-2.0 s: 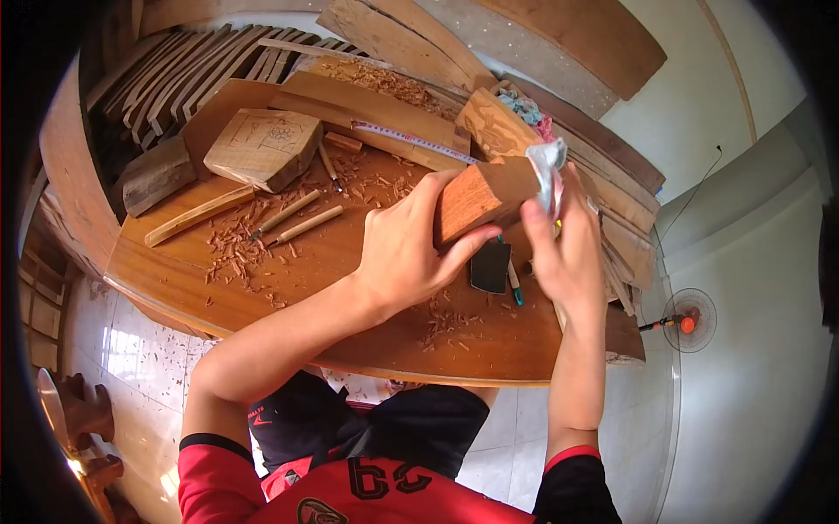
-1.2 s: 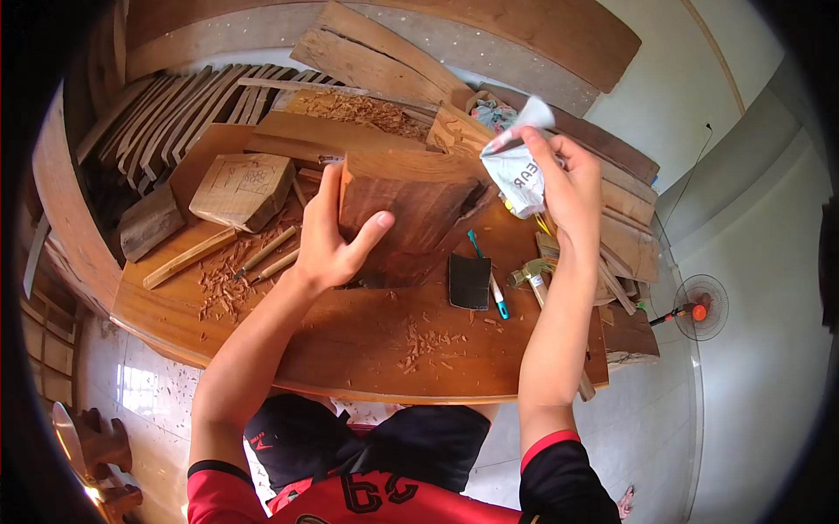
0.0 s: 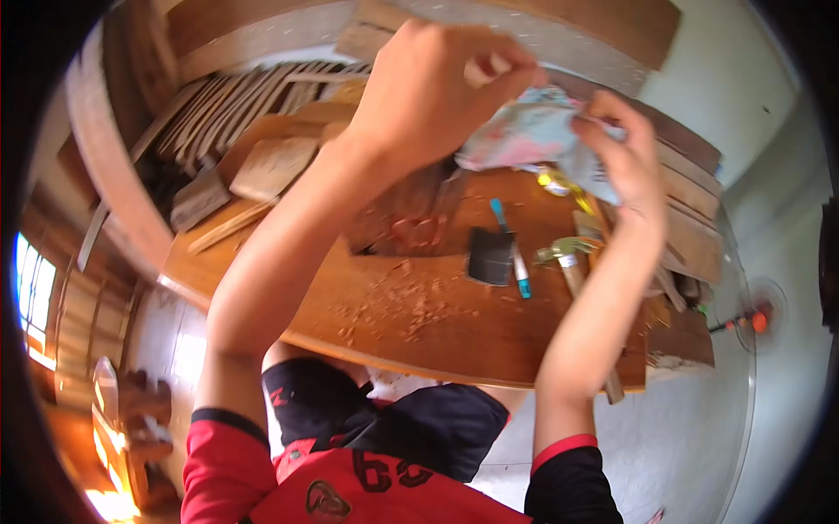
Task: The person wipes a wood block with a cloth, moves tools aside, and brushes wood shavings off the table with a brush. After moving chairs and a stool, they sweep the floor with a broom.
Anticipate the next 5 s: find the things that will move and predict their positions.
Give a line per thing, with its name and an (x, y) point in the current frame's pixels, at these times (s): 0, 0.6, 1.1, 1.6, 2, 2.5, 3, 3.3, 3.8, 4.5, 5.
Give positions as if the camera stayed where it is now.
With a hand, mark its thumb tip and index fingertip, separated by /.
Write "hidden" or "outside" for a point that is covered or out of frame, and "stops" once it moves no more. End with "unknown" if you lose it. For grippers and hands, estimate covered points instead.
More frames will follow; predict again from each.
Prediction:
carved dark wood block: (409, 210) (409, 210) (409, 210) (409, 210) (409, 210) (409, 210) (409, 210) (409, 210) (409, 210) (389, 181) (591, 266)
pale printed wiping cloth: (537, 135) (580, 222) (571, 239) (558, 251) (555, 250) stops
bunch of wood-handled chisels: (304, 226) (304, 226) (304, 226) (304, 226) (304, 226) (304, 226) (304, 226) (304, 226) (304, 226) (304, 226) (326, 213)
left hand: (519, 73)/(521, 64) (255, 250)/(252, 238) (257, 246)/(254, 238) (256, 237)/(257, 233) (260, 239)/(262, 238) (261, 236)/(262, 233) (295, 235)/(287, 212) (293, 232)/(287, 212) (293, 233)/(293, 213) (304, 242)/(301, 219) (318, 222)/(309, 212)
right hand: (576, 128)/(585, 130) (558, 183)/(577, 201) (551, 221)/(567, 214) (544, 227)/(550, 224) (432, 86)/(448, 66) (399, 134)/(396, 91) (381, 90)/(409, 42) (251, 323)/(294, 322) outside (395, 154)/(405, 120) (640, 275)/(620, 287)

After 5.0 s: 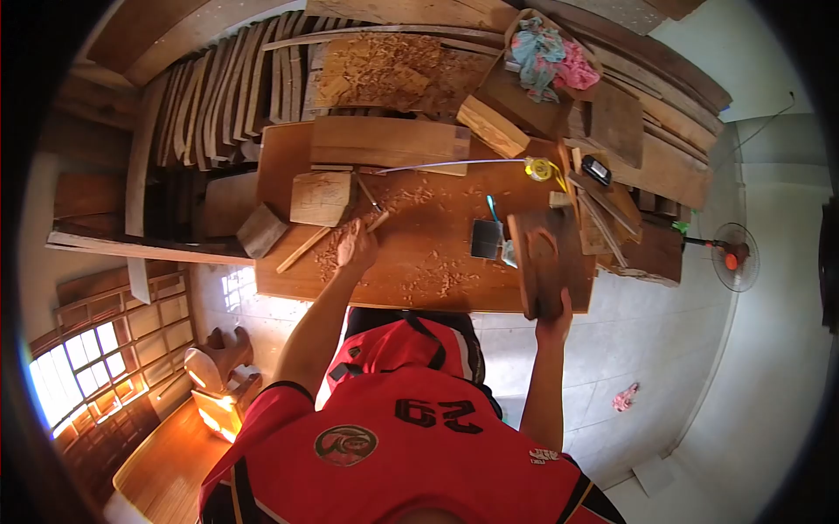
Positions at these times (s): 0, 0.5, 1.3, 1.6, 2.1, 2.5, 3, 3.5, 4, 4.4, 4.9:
carved dark wood block: (548, 259) (544, 302) (438, 254) (426, 244) stops
bunch of wood-handled chisels: (372, 223) (368, 188) (342, 215) (344, 245) (421, 267) (437, 297) (448, 269) (454, 277) (473, 269) (451, 261) (518, 255)
claw hammer with wooden handle: (541, 274) (541, 274) (541, 274) (541, 274) (541, 274) (541, 274) (541, 274) (541, 274) (548, 257) (550, 274) (550, 274)
left hand: (371, 235)/(359, 223) (381, 190)/(365, 202) (340, 228)/(355, 222) (344, 243)/(357, 254) (422, 273)/(428, 282) (448, 270)/(445, 305) (457, 263)/(464, 267) (469, 267)/(473, 274) (490, 252)/(482, 269) (472, 257)/(468, 264) (455, 288)/(446, 258)
right hand: (565, 289)/(561, 278) (555, 332)/(548, 318) (469, 261)/(469, 256) (454, 247)/(464, 246) (450, 242)/(457, 229) (442, 262)/(447, 267) (463, 261)/(454, 244) (568, 272)/(578, 269) (545, 279)/(545, 273) (464, 295)/(475, 281) (460, 268)/(436, 260)

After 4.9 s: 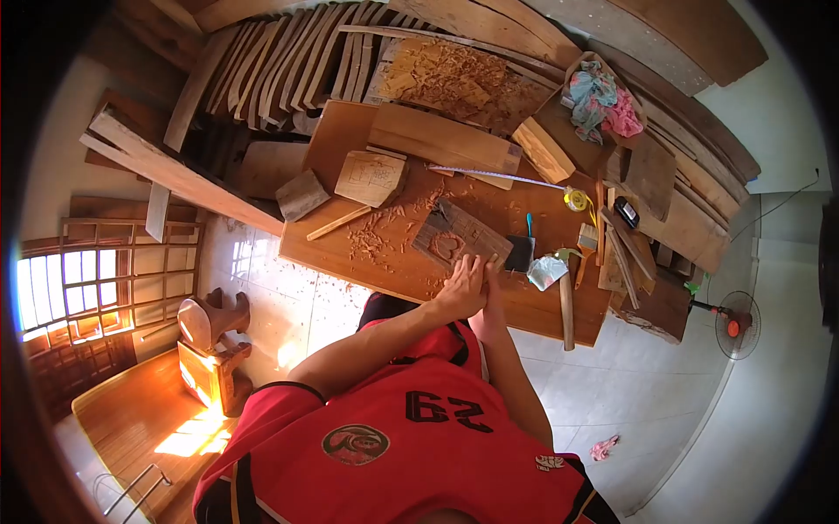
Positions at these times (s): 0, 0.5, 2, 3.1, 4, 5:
pale printed wiping cloth: (547, 271) (547, 271) (544, 275) (625, 267) (617, 265) (617, 265)
bunch of wood-handled chisels: (545, 273) (583, 281) (583, 301) stops
black sandpaper piece: (519, 254) (519, 254) (526, 263) (621, 247) stops
teal and white toothbrush: (531, 237) (531, 237) (531, 237) (531, 237) (525, 248) (584, 283)
claw hammer with wooden handle: (566, 301) (566, 301) (566, 301) (566, 301) (546, 290) (556, 341)
left hand: (485, 288)/(482, 258) (425, 276)/(414, 258) (523, 260)/(536, 251) (624, 239)/(617, 235) (535, 252)/(519, 249) (590, 279)/(574, 279)
right hand: (495, 268)/(472, 257) (573, 281)/(578, 284) (562, 268)/(565, 266) (644, 281)/(651, 277) (569, 290)/(580, 287) (590, 331)/(591, 339)

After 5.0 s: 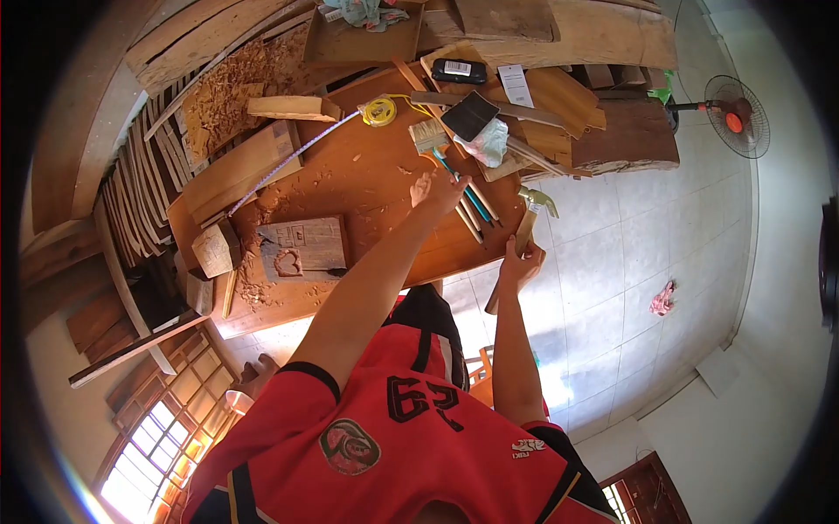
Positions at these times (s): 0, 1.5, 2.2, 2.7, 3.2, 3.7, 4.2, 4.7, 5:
claw hammer with wooden handle: (520, 240) (555, 241) (555, 241) (555, 241) (555, 241) (555, 241) (547, 250) (537, 249) (547, 249)
left hand: (467, 180)/(449, 192) (319, 286)/(321, 223) (328, 281)/(318, 215) (328, 280)/(318, 216) (317, 253)/(302, 215) (304, 226)/(282, 211) (302, 226)/(283, 212) (309, 227)/(290, 213) (316, 230)/(290, 217)
right hand: (512, 237)/(524, 243) (428, 194)/(450, 187) (546, 264)/(533, 267) (505, 259)/(518, 252) (520, 272)/(514, 262) (534, 254)/(542, 259) (523, 252)/(525, 257) (518, 244)/(517, 251) (539, 262)/(532, 267)

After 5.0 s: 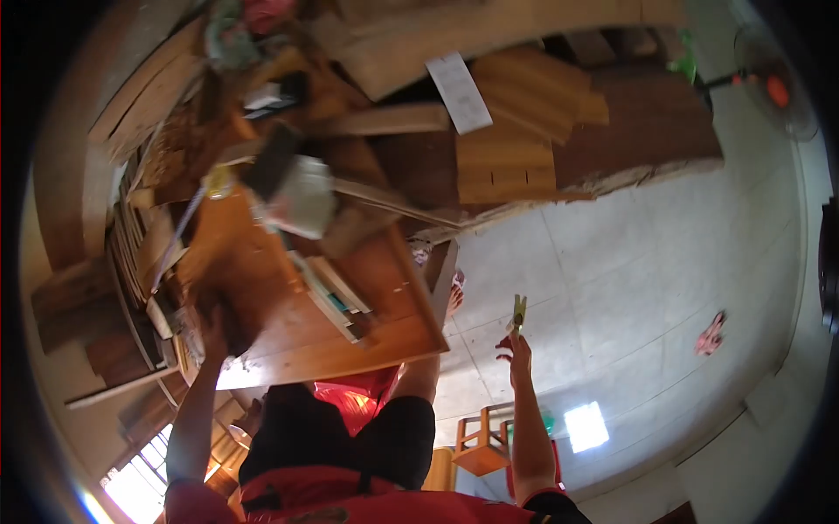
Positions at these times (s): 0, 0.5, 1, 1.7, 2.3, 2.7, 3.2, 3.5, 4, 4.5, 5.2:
carved dark wood block: (223, 321) (223, 321) (223, 321) (223, 321) (223, 321) (223, 321) (223, 321) (223, 321) (200, 312) (196, 361) (269, 451)
claw hammer with wooden handle: (518, 321) (467, 322) (449, 347) (393, 323) (397, 314) (390, 317) stops
orange-handled paintbrush: (277, 219) (277, 219) (277, 219) (277, 219) (277, 219) (277, 219) (277, 219) (274, 212) (237, 273) (214, 280) (211, 305)
left hand: (215, 309)/(194, 295) (213, 309)/(189, 295) (214, 310)/(190, 295) (216, 307)/(192, 294) (214, 309)/(191, 294) (217, 310)/(193, 294) (217, 311)/(190, 293) (217, 364)/(184, 303) (179, 360)/(150, 305) (156, 380)/(148, 350) (227, 471)/(219, 450)
right hand: (514, 334)/(506, 339) (446, 416)/(456, 406) (428, 432)/(435, 423) (390, 405)/(392, 394) (362, 395)/(365, 380) (348, 395)/(353, 378) (259, 306)/(273, 291) (270, 261)/(287, 248) (236, 311)/(246, 301) (203, 304)/(211, 287) (207, 312)/(211, 298)

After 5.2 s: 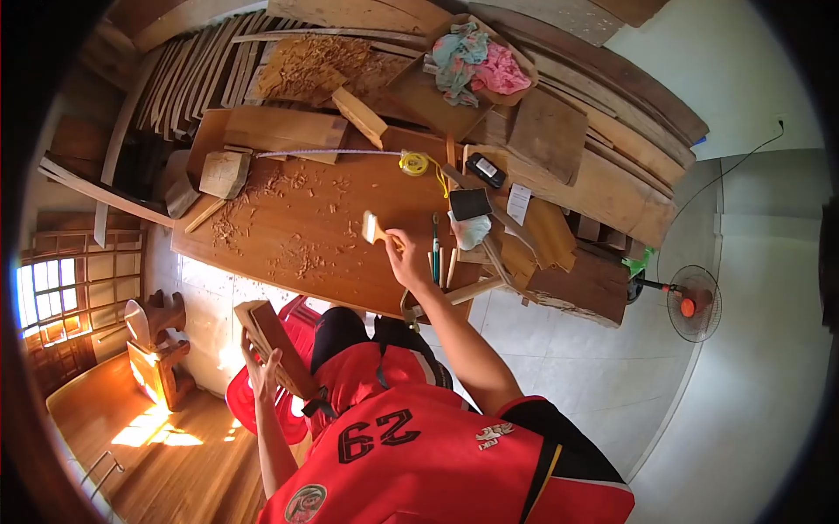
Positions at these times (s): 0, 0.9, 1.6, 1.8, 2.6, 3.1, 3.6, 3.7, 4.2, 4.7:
carved dark wood block: (277, 350) (265, 379) (259, 374) (253, 346) (231, 254) (233, 248) (275, 232) (306, 227) (385, 219) (402, 226)
orange-handled paintbrush: (379, 232) (383, 251) (342, 252) (330, 221) (387, 190) (299, 183) (370, 189) (415, 202) (423, 265) (395, 227)
left hand: (277, 350)/(244, 328) (270, 385)/(227, 368) (262, 377)/(226, 365) (256, 352)/(217, 333) (237, 269)/(211, 235) (237, 267)/(215, 227) (281, 257)/(278, 198) (318, 252)/(313, 193) (418, 227)/(377, 191) (429, 219)/(387, 195)
right hand: (390, 238)/(393, 232) (388, 265)/(392, 259) (347, 260)/(350, 254) (342, 230)/(341, 226) (393, 200)/(396, 199) (309, 194)/(312, 191) (382, 202)/(388, 202) (426, 217)/(430, 219) (438, 291)/(441, 287) (412, 251)/(415, 242)

